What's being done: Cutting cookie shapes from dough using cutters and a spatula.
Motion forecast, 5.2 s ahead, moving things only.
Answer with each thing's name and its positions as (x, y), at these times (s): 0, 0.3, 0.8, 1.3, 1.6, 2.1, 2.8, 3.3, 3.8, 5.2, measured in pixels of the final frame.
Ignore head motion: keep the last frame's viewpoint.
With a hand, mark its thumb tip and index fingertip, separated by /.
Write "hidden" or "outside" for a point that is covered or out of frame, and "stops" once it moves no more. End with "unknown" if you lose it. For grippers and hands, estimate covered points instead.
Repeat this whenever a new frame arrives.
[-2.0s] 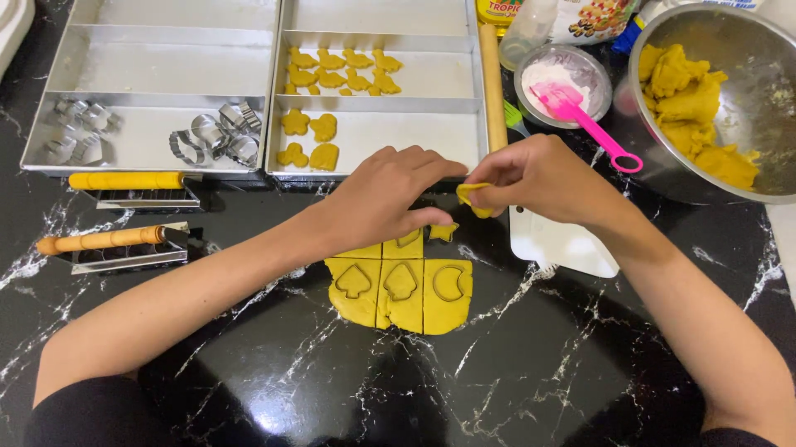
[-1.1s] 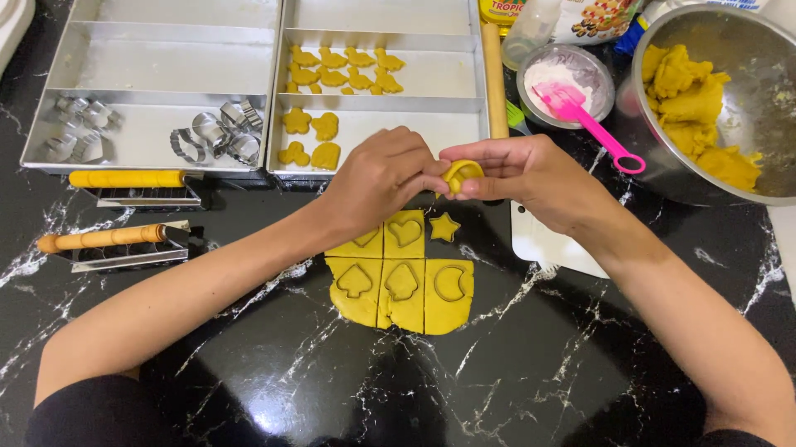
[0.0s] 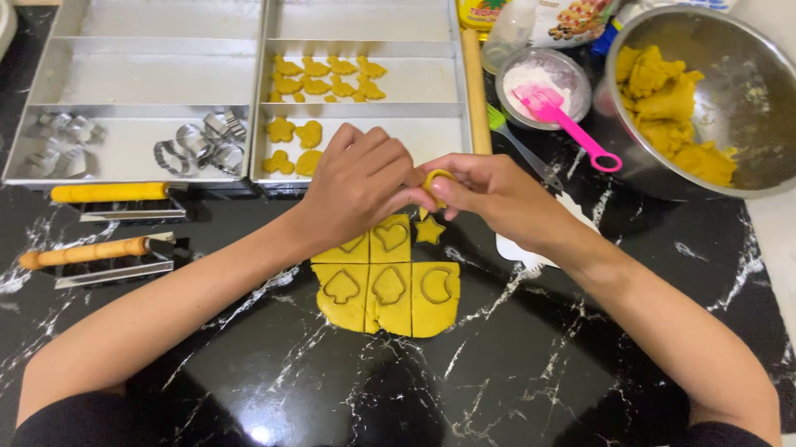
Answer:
yellow dough scrap lump: (437, 184) (444, 187) (475, 155) (464, 165) (462, 165) (469, 165) (469, 163) (465, 165) (453, 177) (449, 164)
left hand: (430, 205)/(410, 179) (429, 206)/(413, 179) (426, 190)/(410, 160) (425, 186)/(411, 160) (426, 185)/(409, 165) (425, 184)/(406, 167) (425, 185)/(406, 171) (426, 188)/(405, 176) (424, 190)/(404, 178) (440, 217)/(430, 142)
right hand: (433, 185)/(413, 178) (429, 188)/(408, 192) (457, 158)/(453, 171) (441, 180)/(438, 172) (447, 175)/(437, 174) (436, 190)/(448, 180) (455, 176)/(446, 182) (449, 173)/(439, 183) (459, 159)/(429, 165) (454, 154)/(428, 156)

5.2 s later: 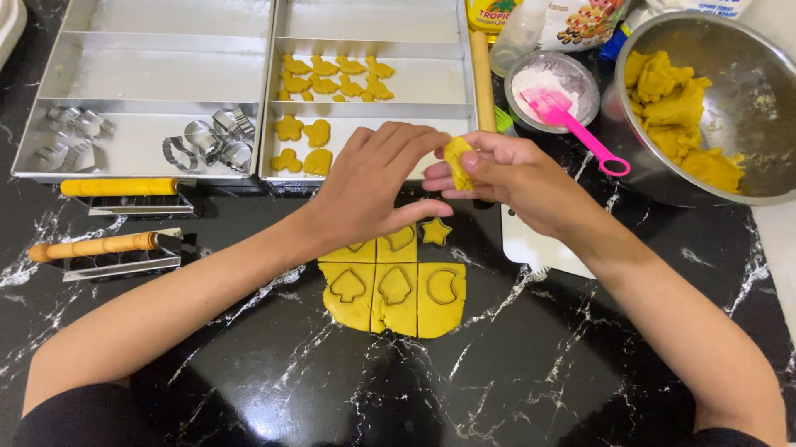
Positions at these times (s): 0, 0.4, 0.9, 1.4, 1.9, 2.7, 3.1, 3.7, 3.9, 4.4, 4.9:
yellow dough scrap lump: (459, 163) (443, 171) (440, 185) (441, 182) (460, 166) (474, 160) (487, 164) (484, 211) (482, 203) (483, 230) (483, 230)
left hand: (449, 215)/(442, 140) (445, 202)/(447, 146) (446, 220)/(428, 181) (445, 208)/(429, 168) (451, 224)/(434, 155) (449, 215)/(429, 153) (446, 208)/(430, 158) (433, 222)/(421, 204) (432, 223)/(418, 207) (421, 228)/(416, 213) (402, 223)/(395, 207)
right hand: (464, 153)/(437, 154) (453, 166)/(431, 168) (441, 189)/(431, 184) (445, 178)/(427, 174) (456, 165)/(451, 178) (457, 163)/(452, 176) (467, 167)/(471, 172) (489, 221)/(488, 207) (480, 208)/(485, 198) (487, 207)/(498, 199) (486, 202)/(503, 195)

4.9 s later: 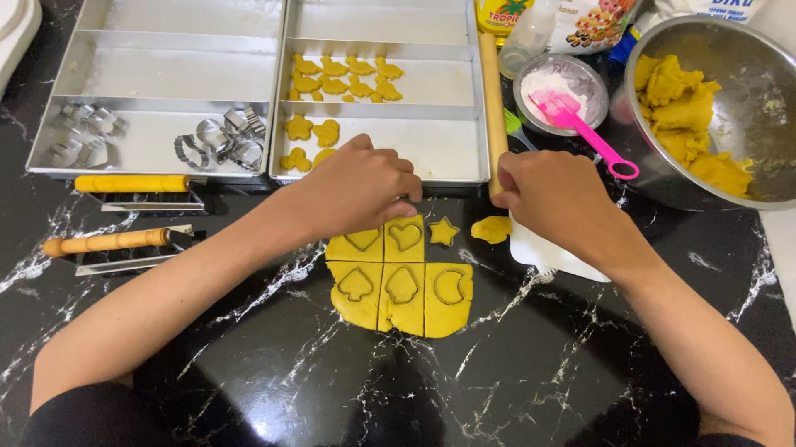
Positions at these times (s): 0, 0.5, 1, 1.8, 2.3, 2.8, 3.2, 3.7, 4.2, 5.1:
left hand: (413, 220)/(406, 204) (385, 249)/(383, 222) (399, 255)/(387, 230) (393, 251)/(395, 231) (401, 252)/(393, 236) (401, 252)/(390, 238) (400, 250)/(395, 231) (382, 288)/(386, 240) (380, 293)/(400, 249) (378, 300)/(404, 244)
right hand: (496, 201)/(514, 194) (450, 223)/(447, 212) (434, 228)/(422, 217) (425, 216)/(415, 198) (423, 211)/(420, 193) (424, 212)/(414, 193) (420, 215)/(413, 201) (421, 219)/(419, 214) (421, 219)/(420, 214) (417, 205)/(415, 205)

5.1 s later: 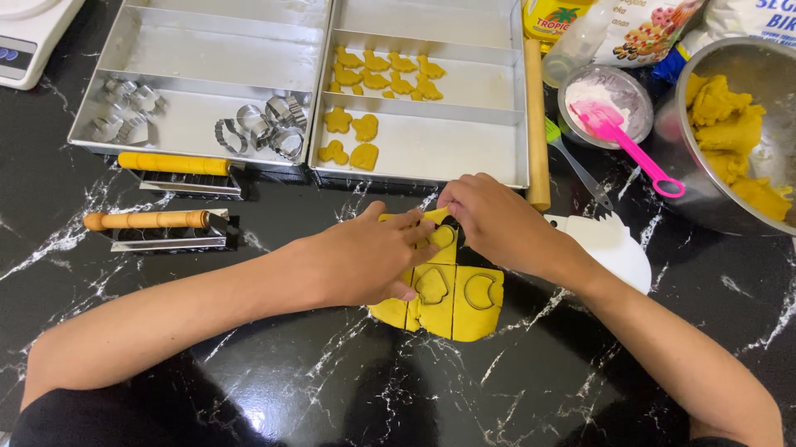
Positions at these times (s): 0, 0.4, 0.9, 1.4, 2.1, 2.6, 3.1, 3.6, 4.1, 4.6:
yellow dough trimming strip: (437, 216) (432, 215) (437, 238) (467, 241) (470, 262) (468, 265) (475, 270) (528, 236) hidden hidden
left hand: (407, 300)/(436, 246) (416, 236)/(397, 210) (419, 246)/(417, 238) (418, 248)/(419, 234) (407, 240)/(402, 230) (413, 244)/(405, 235) (418, 233)/(413, 232) (482, 244)/(481, 240) (510, 235)/(509, 229) (504, 230)/(515, 211)
right hand: (452, 208)/(449, 208) (448, 206)/(443, 204) (447, 233)/(443, 229) (478, 231)/(471, 228) (470, 255)/(474, 257) (473, 257)/(468, 258) (481, 263)/(480, 264) (550, 238)/(535, 229) (539, 231)/(556, 223) (533, 234)/(552, 211)

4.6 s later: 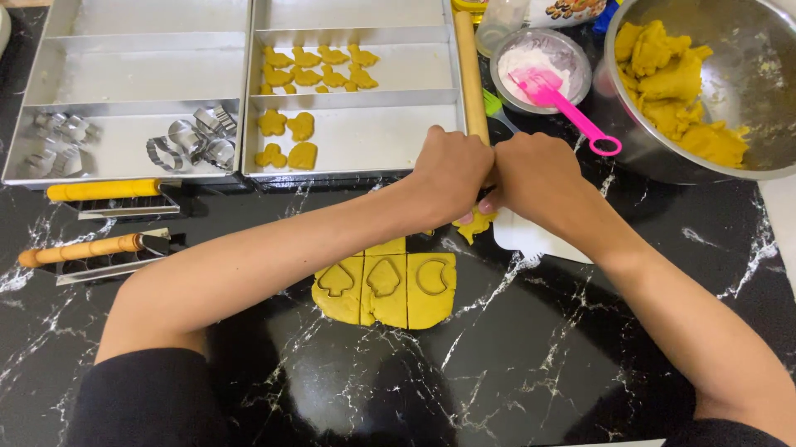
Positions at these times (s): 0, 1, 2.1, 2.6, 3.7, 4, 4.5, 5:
left hand: (458, 212)/(466, 192) (352, 242)/(349, 228) (368, 252)/(365, 234) (371, 246)/(372, 236) (366, 249)/(367, 227) (363, 247)/(357, 245) (372, 245)/(364, 244) (379, 255)/(378, 232)
right hand: (487, 213)/(504, 187) (396, 243)/(395, 207) (393, 242)/(392, 218) (394, 242)/(390, 219) (394, 241)/(393, 219) (394, 241)/(388, 217) (399, 237)/(392, 219) (403, 226)/(400, 222)

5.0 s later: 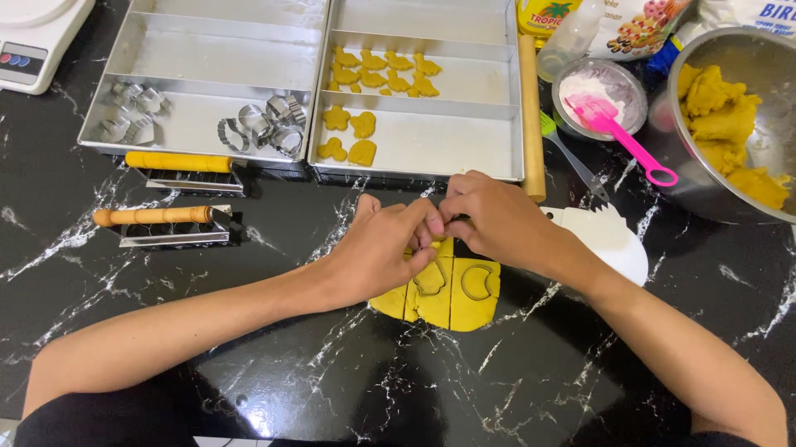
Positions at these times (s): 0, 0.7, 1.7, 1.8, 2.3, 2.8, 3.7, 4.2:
yellow dough scrap lump: hidden (512, 244) (528, 231) (527, 232) (525, 231) (531, 228) (519, 197) (521, 197)
yellow dough offcut piece: (440, 246) (440, 223) hidden hidden hidden hidden hidden hidden
left hand: (431, 256)/(434, 232) (435, 220)/(429, 194) (502, 235)/(513, 220) (505, 237)/(516, 220) (502, 245)/(502, 223) (515, 239)/(525, 212) (516, 207)/(501, 193) (504, 189)/(497, 183)
right hand: (453, 230)/(450, 226) (452, 237)/(457, 224) (548, 232)/(542, 202) (553, 230)/(546, 200) (544, 242)/(542, 218) (542, 245)/(541, 215) (532, 197)/(526, 178) (500, 218)/(512, 185)

